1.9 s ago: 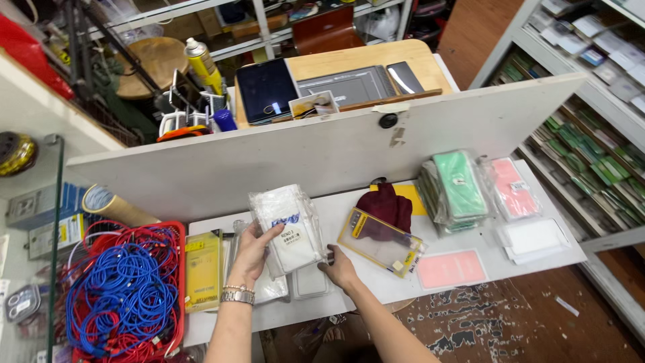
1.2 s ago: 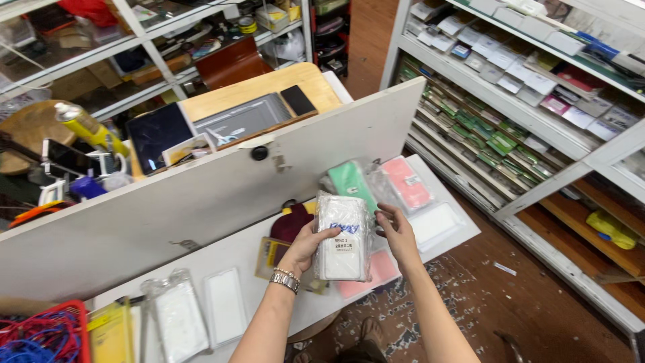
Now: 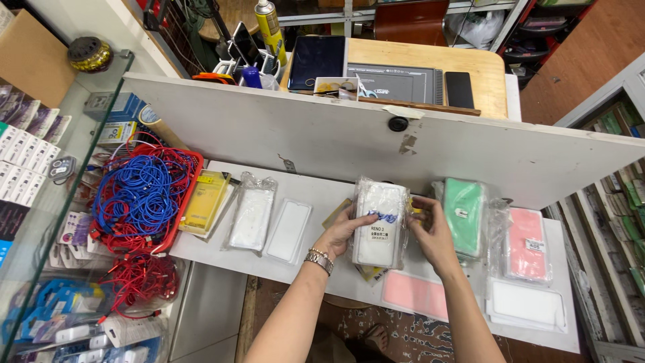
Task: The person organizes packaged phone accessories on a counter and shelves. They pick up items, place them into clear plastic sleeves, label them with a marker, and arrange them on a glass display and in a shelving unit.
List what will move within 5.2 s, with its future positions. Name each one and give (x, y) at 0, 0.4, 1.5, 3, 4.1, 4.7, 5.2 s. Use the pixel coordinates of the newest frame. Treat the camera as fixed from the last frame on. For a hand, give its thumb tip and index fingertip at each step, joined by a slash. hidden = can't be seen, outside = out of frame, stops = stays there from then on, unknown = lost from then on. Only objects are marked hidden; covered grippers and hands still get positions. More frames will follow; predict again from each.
plastic bag of white phone cases with blue writing: (380, 224) (321, 195) (337, 216) (329, 225) stops
clear packaging box with yellow trim: (348, 230) (348, 230) (372, 194) (368, 210) (361, 198) stops
stack of white screen protectors: (289, 230) (289, 230) (289, 230) (294, 222) (286, 223) (303, 198) (329, 201)
left hand: (375, 218)/(374, 205) (334, 190)/(337, 185) (345, 214)/(343, 209) (309, 209)/(295, 197) (296, 225)/(279, 201) (311, 205)/(304, 175) (325, 205)/(325, 172)
right hand: (408, 219)/(415, 200) (351, 204)/(360, 192) (399, 198)/(403, 199) (389, 213)/(400, 211) (310, 229)/(318, 230) (323, 198)/(320, 198) (355, 196)/(346, 196)

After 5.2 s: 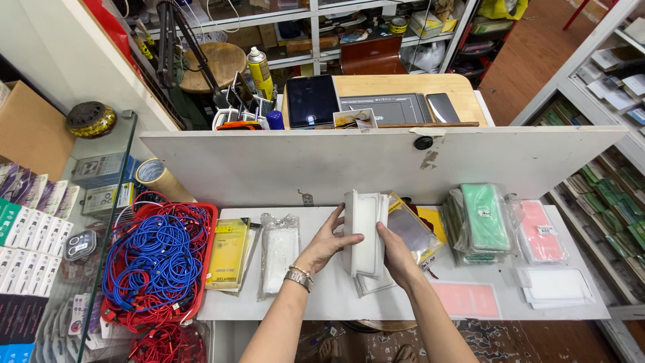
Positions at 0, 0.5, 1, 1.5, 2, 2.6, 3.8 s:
clear packaging box with yellow trim: (412, 232) (412, 232) (412, 232) (405, 219) (416, 207) (408, 211) (411, 207)
stack of white screen protectors: (366, 234) (391, 243) (437, 210) (463, 246) (441, 242) (423, 236) (435, 226)
left hand: (360, 239)/(342, 206) (379, 251)/(378, 239) (393, 195)/(402, 198) (414, 270)/(412, 244) (396, 215)/(390, 215) (397, 223)/(391, 222) (335, 188)/(341, 184)
right hand: (380, 223)/(367, 224) (413, 236)/(407, 231) (460, 215)/(466, 204) (481, 251)/(480, 244) (465, 253)/(456, 248) (434, 233)/(432, 237) (464, 228)/(456, 220)

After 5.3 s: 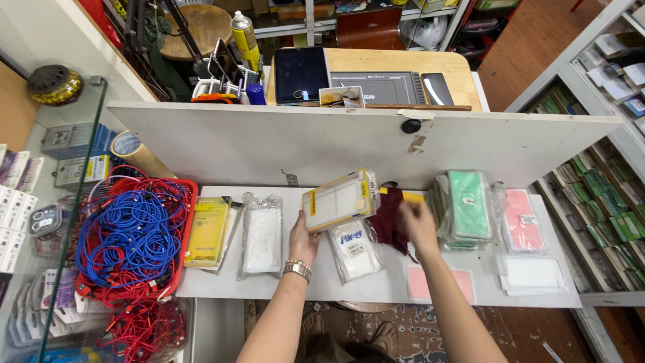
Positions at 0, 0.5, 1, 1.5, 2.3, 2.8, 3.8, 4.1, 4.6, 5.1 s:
plastic bag of white phone cases with blue writing: (355, 249) (361, 248) (375, 258) hidden hidden hidden hidden hidden hidden hidden
clear packaging box with yellow trim: (341, 201) (319, 210) (395, 212) (529, 290) outside outside outside outside outside outside
stack of white screen protectors: (339, 202) (317, 211) (391, 212) (526, 290) outside outside outside outside outside outside
left hand: (301, 213)/(310, 211) (283, 218)/(292, 217) (346, 204)/(354, 201) (478, 262)/(470, 249) outside outside outside outside outside outside
right hand: (402, 206)/(403, 208) (375, 249)/(378, 249) (452, 229)/(439, 219) (623, 333)/(615, 322) outside outside outside outside outside outside

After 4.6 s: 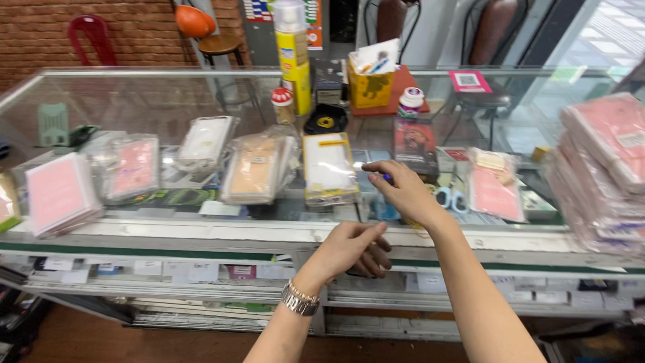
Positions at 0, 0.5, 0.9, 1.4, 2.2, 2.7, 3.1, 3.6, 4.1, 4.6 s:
piece of masking tape: hidden hidden hidden hidden outside outside outside (506, 244) (321, 200) (322, 198)
left hand: (383, 223)/(387, 248) (607, 285)/(595, 312) outside outside outside outside outside (491, 237)/(491, 225) (298, 202)/(293, 195) (314, 191)/(302, 181)
right hand: (372, 180)/(366, 170) (583, 268)/(554, 256) outside outside outside outside outside (502, 247)/(506, 236) (339, 197)/(344, 193) (337, 194)/(342, 192)

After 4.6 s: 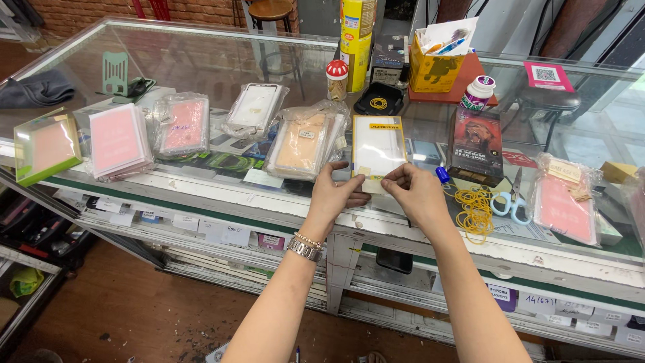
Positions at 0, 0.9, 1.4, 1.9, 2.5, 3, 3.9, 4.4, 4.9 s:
piece of masking tape: (373, 187) (388, 178) (397, 173) stops
blue marker pen: (297, 355) (297, 355) (297, 355) (297, 355) hidden hidden (299, 358) (302, 359) (293, 330)
left hand: (360, 177)/(347, 164) (359, 182)/(348, 159) (356, 182)/(341, 158) (307, 200)/(308, 196) (256, 333)/(262, 330) (273, 358)/(273, 359) (293, 360)/(293, 357) (300, 354)/(300, 355) (295, 328)/(294, 332)
right hand: (384, 183)/(390, 181) (354, 214)/(373, 171) (415, 186)/(420, 162) (362, 226)/(354, 222) (296, 340)/(291, 332) (305, 345)/(305, 342) (301, 360)/(307, 359) (304, 361)/(309, 353) (300, 336)/(303, 330)

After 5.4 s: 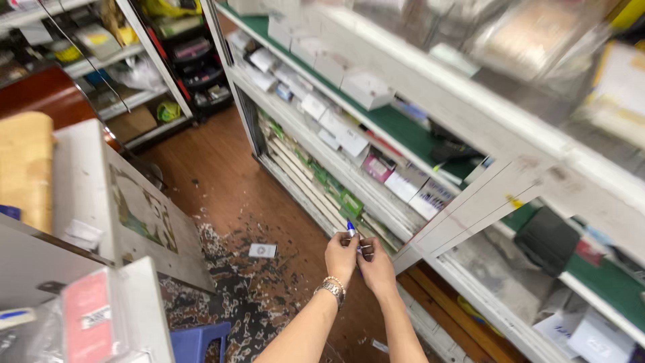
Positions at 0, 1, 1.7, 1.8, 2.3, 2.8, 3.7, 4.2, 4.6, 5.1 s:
clear packaging box with yellow trim: (620, 96) (620, 96) outside outside outside outside stops
stack of white screen protectors: (622, 94) (622, 94) outside outside outside outside stops
blue marker pen: (354, 238) outside outside outside outside outside outside outside outside outside
left hand: (355, 237)/(351, 239) (534, 125)/(532, 134) (590, 118)/(576, 102) (595, 130)/(582, 112) (602, 137)/(592, 106) (611, 134)/(601, 95) stops
right hand: (357, 252)/(364, 243) (567, 148)/(572, 118) outside outside outside (644, 138)/outside outside outside outside outside

